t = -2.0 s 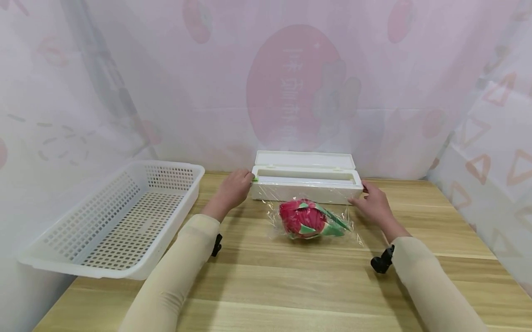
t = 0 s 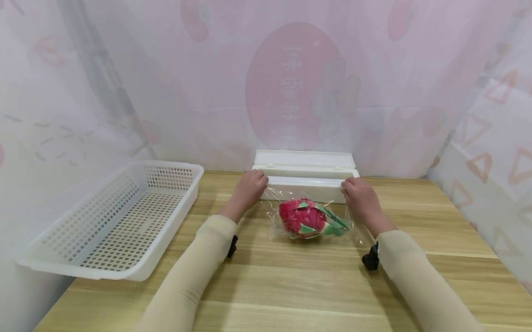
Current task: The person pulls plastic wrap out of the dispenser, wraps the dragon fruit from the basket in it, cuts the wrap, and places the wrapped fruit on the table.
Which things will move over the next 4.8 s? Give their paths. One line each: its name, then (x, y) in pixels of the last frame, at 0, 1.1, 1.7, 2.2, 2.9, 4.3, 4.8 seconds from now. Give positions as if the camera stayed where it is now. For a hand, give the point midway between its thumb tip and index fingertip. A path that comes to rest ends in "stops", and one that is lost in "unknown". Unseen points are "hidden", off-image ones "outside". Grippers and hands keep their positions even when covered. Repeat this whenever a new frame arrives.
clear plastic wrap sheet: (313, 211) (313, 215) (313, 216) (314, 223) (313, 225) stops
left hand: (257, 183) (259, 185) (258, 193) (257, 203) (256, 213) (275, 223) (272, 218)
right hand: (335, 187) (343, 192) (346, 203) (343, 215) (345, 222) (324, 228) (323, 224)

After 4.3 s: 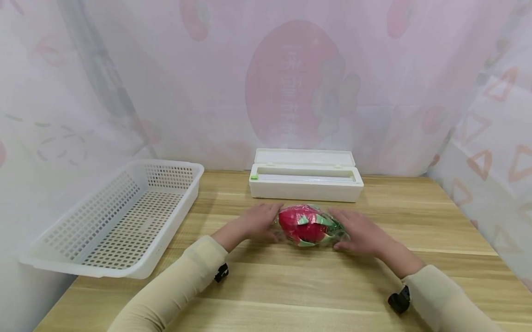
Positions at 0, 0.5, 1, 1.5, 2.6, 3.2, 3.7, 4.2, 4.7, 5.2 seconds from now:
left hand: (275, 222) (272, 217) (273, 221) (263, 224) (269, 229) (271, 229) (271, 229) (267, 220) (267, 216) (269, 226)
right hand: (324, 227) (323, 224) (324, 224) (326, 225) (328, 224) (335, 232) (332, 228) (325, 228) stops

